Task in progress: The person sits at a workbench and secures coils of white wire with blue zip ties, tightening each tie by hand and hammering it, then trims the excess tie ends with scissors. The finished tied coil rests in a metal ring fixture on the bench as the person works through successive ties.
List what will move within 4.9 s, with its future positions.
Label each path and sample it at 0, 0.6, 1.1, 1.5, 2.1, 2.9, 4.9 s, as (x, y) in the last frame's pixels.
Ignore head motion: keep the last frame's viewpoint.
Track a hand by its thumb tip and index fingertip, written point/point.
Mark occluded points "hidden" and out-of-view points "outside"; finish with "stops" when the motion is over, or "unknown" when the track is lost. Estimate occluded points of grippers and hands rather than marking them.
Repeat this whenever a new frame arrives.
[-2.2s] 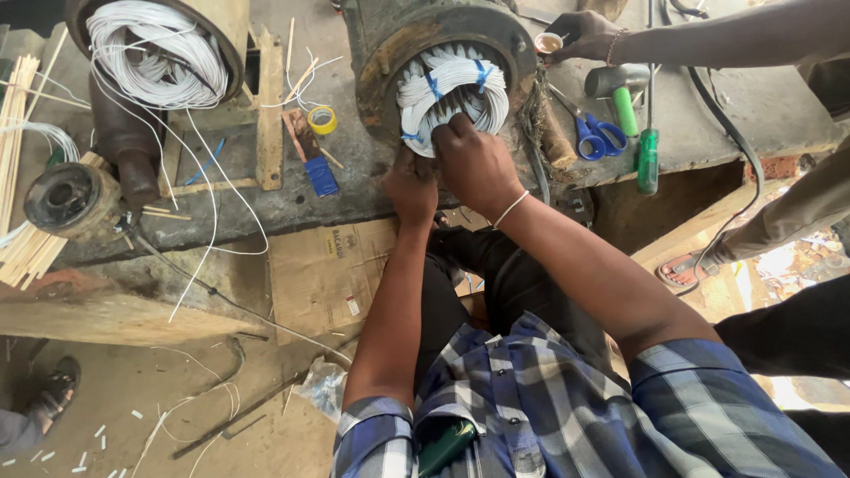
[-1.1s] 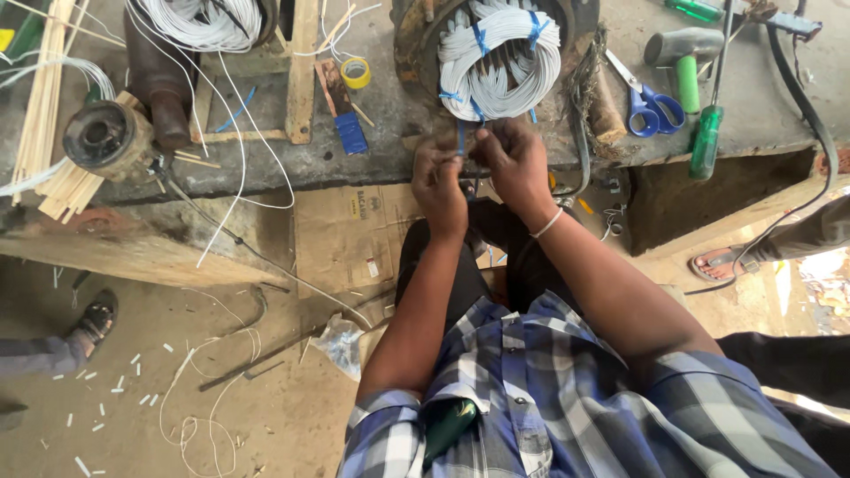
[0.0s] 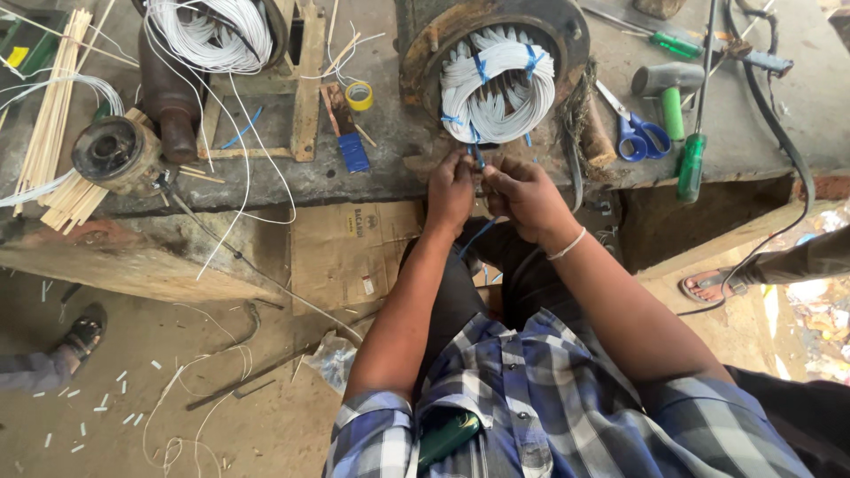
blue plastic tie strip: (478, 157) (468, 160) (460, 155) (460, 157) (458, 160) (465, 156) hidden
wooden stick with green tip: (594, 127) (594, 127) (594, 127) (594, 127) (575, 114) (521, 215) (555, 307)
left hand: (465, 158)/(475, 157) (462, 159)/(472, 162) (453, 162)/(462, 162) (453, 169)/(464, 180) (454, 173)/(463, 183) (460, 170)/(468, 179) (424, 183)/(425, 170)
right hand: (488, 166)/(481, 173) (498, 174)/(488, 170) (498, 121)/(475, 124) (499, 167)/(491, 160) (579, 136)/(593, 116) (545, 287)/(554, 257) (547, 327)/(534, 330)

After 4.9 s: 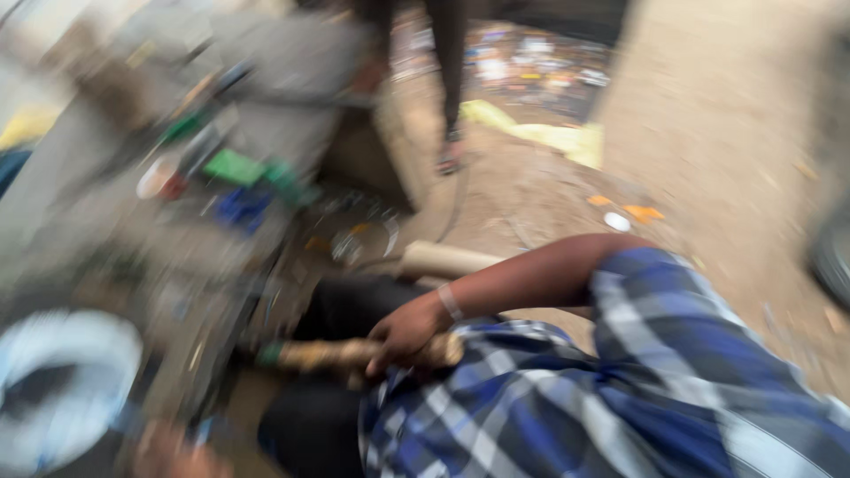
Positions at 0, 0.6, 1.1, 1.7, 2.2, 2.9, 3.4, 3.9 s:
blue plastic tie strip: hidden (133, 396) (130, 395) (171, 355) (162, 362) (148, 375) (140, 374) (149, 391)
wooden stick with green tip: (356, 353) (388, 366) (252, 355) (256, 441) (229, 402) (103, 428) outside outside
left hand: (178, 426)/(166, 417) (147, 408)/(138, 399) (150, 407)/(139, 401) (161, 356)/(161, 352) (157, 362)/(156, 359) (156, 373)/(160, 365) (151, 369)/(158, 359) (166, 399)/(171, 391)
right hand: (370, 373)/(376, 374) (385, 373)/(395, 356) (303, 367)/(305, 335) (330, 407)/(294, 384) (303, 407)/(266, 378) (213, 415)/(194, 406) outside (143, 369)/(159, 375)

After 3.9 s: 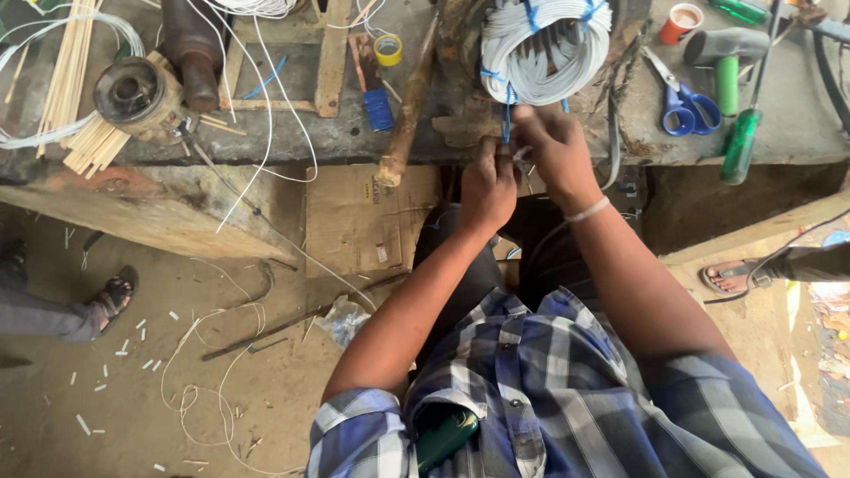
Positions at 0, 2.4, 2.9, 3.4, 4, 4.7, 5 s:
blue plastic tie strip: (506, 130) hidden hidden hidden (500, 124) (496, 115) (493, 111)

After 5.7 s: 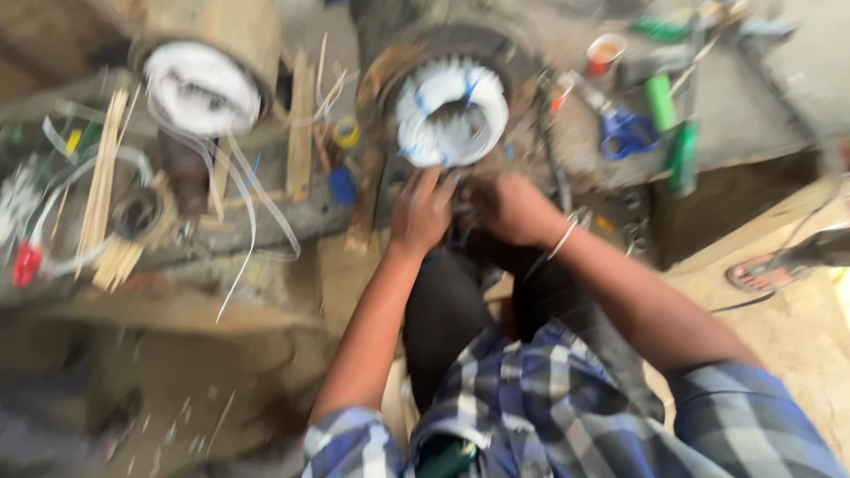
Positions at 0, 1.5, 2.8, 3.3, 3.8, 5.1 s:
blue plastic tie strip: (452, 179) (441, 188) (456, 190) (454, 195) (457, 196) hidden
blue-handled scissors: (615, 121) (615, 121) (608, 117) (666, 147) (625, 215) (683, 205)
left hand: (448, 188)/(457, 173) (425, 188)/(416, 195) (453, 171)/(454, 169) (454, 177)/(461, 175) (453, 170)/(462, 167) (457, 258)/(459, 255)
right hand: (472, 200)/(468, 190) (464, 209)/(472, 221) (617, 124)/(634, 98) (677, 164)/(691, 141) (655, 238)/(630, 215) (686, 224)/(678, 212)

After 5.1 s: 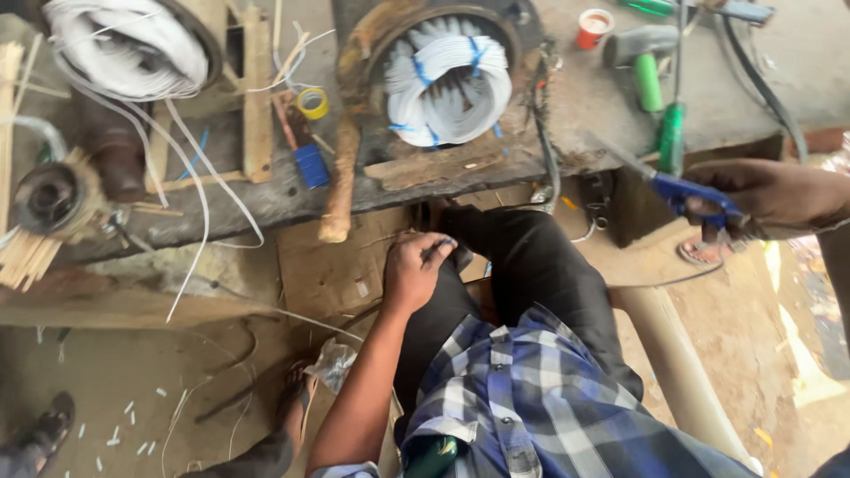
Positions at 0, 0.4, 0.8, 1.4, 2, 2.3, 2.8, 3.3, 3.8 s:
blue plastic tie strip: hidden (491, 284) (507, 241) (512, 263) (518, 228) (500, 187) (511, 126) hidden hidden
blue-handled scissors: (671, 187) (609, 116) stops
left hand: (449, 244)/(450, 240) (495, 272)/(500, 266) (506, 242)/(504, 231) (482, 115)/(467, 101) (481, 123)/(467, 104) (514, 191)/(517, 179) (457, 105)/(453, 107) (443, 110)/(443, 113) (447, 114)/(450, 102)
right hand: (678, 207)/(667, 195) (619, 136)/(628, 132) (527, 258)/(511, 235) (528, 270)/(525, 272) (540, 235)/(536, 231) (512, 197)/(503, 191) (503, 146)/(506, 135) (479, 136)/(490, 104) (483, 133)/(488, 124)

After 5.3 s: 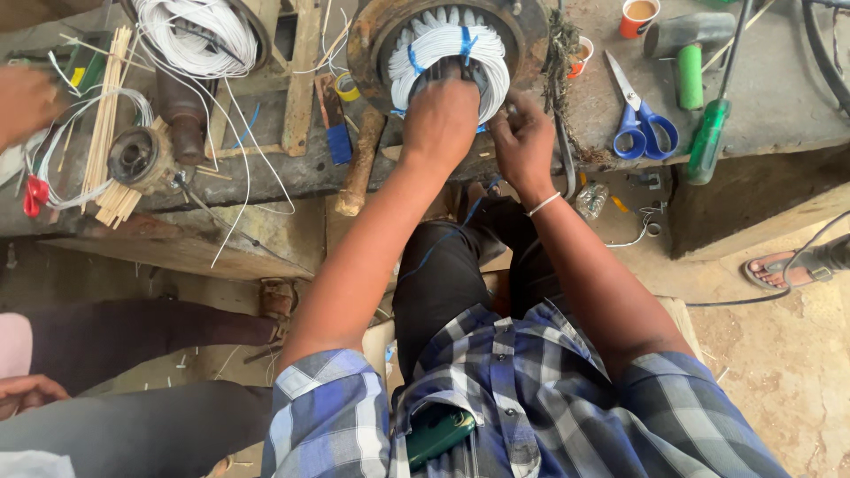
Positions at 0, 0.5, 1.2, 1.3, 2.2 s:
blue plastic tie strip: (478, 130) (482, 131) (486, 133) (486, 125) (495, 137)
left hand: (462, 98)/(461, 105) (459, 96)/(460, 93) (490, 126)/(498, 125) (495, 136)/(506, 132) (498, 163)/(508, 164)
right hand: (494, 114)/(497, 94) (506, 120)/(508, 111) (499, 139)/(500, 147) (493, 120)/(504, 130) (449, 201)/(458, 175)

